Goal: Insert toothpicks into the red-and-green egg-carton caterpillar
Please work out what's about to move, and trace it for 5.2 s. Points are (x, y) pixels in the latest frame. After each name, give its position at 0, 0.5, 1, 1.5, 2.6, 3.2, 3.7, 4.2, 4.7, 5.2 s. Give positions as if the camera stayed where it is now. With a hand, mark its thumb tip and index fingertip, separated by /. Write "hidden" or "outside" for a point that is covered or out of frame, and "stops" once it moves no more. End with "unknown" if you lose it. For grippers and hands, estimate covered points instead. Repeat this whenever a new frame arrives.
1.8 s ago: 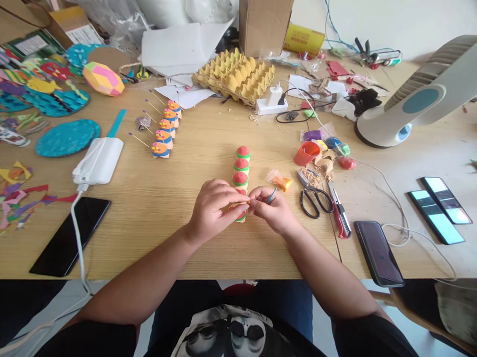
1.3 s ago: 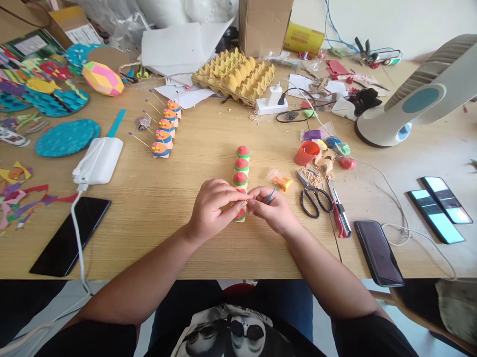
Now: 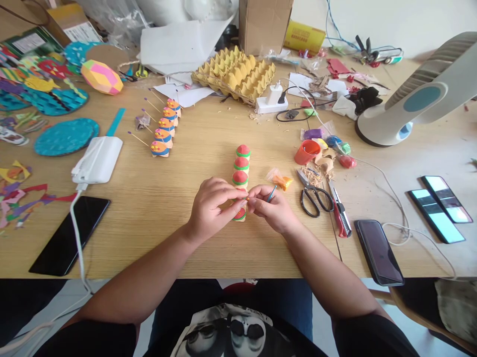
thin blue craft tool: (271, 195) (270, 196) (275, 190) (277, 186) (274, 187) (265, 192) (264, 191) (265, 190) (268, 191) (270, 192)
toothpick with orange clay tip: (247, 198) (247, 199) (248, 193) (253, 191) (248, 189) (241, 194) (239, 190) (240, 190) (243, 190) (245, 191)
left hand: (244, 198)/(247, 198) (245, 199)/(247, 201) (240, 191)/(241, 193) (241, 194)/(239, 196) (233, 187)/(235, 186) (236, 190)/(234, 188) (234, 190)/(234, 186) (232, 187)/(233, 184) (238, 189)/(241, 184) (241, 190)/(243, 191)
right hand: (248, 199)/(248, 199) (247, 199)/(248, 201) (253, 190)/(254, 192) (255, 186)/(257, 188) (251, 187)/(254, 190) (242, 195)/(245, 197) (240, 195)/(242, 196) (240, 194)/(244, 195) (246, 191)/(247, 194) (249, 190)/(250, 200)

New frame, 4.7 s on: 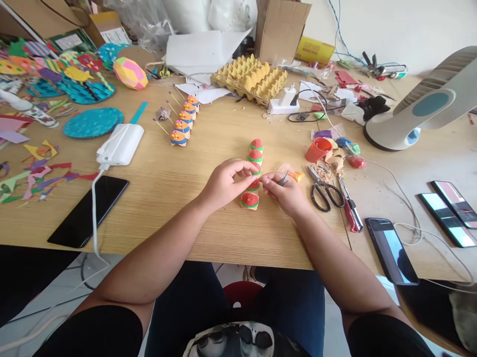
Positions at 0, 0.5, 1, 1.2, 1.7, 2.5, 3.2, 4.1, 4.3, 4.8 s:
right hand: (262, 178)/(261, 184) (266, 176)/(264, 189) (264, 178)/(263, 186) (263, 179)/(262, 187) (263, 180)/(262, 186) (264, 178)/(264, 190) (264, 181)/(263, 186) (263, 181)/(262, 186) (266, 178)/(267, 182) (269, 176)/(272, 184)

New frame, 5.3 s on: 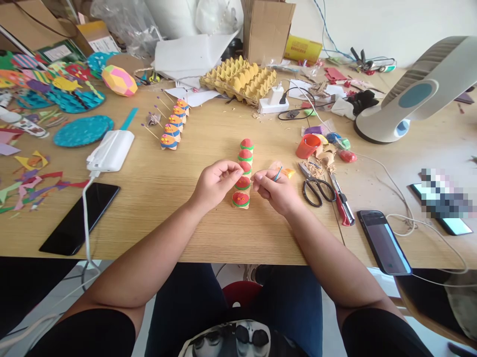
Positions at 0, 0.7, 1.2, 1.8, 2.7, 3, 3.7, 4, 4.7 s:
left hand: (243, 170)/(242, 172) (244, 172)/(242, 174) (241, 168)/(236, 185) (241, 170)/(235, 187) (248, 175)/(245, 182) (250, 177)/(246, 184) stops
right hand: (256, 172)/(255, 180) (259, 170)/(258, 181) (257, 171)/(258, 187) (255, 174)/(257, 187) (249, 182)/(248, 177) (248, 183)/(250, 180) (253, 178)/(253, 181) stops

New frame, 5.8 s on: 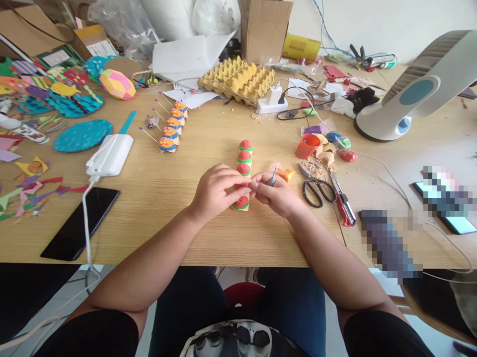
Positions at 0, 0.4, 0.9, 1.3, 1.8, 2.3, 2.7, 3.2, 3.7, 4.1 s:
thin blue craft tool: (273, 178) (273, 179) (272, 179) (275, 179) (273, 179) (271, 181) (268, 189) (268, 204) (263, 206) (262, 205)
toothpick with orange clay tip: (250, 184) (250, 184) (250, 183) (251, 184) (250, 185) (247, 182) (243, 193) (241, 196) (239, 204) (239, 205)
left hand: (249, 186)/(251, 183) (249, 186)/(250, 183) (248, 184)/(249, 182) (248, 186)/(251, 182) (247, 184)/(248, 184) (242, 177)/(243, 175) (239, 169)/(241, 166) (231, 194)/(232, 192) (232, 204)/(233, 203) (232, 206)/(231, 205)
right hand: (251, 182)/(252, 187) (251, 182)/(249, 189) (252, 181)/(252, 191) (252, 183)/(252, 186) (249, 185)/(250, 187) (246, 189)/(250, 188) (240, 193)/(247, 195) (242, 201)/(249, 204) (239, 204)/(246, 206) (238, 206)/(244, 208)

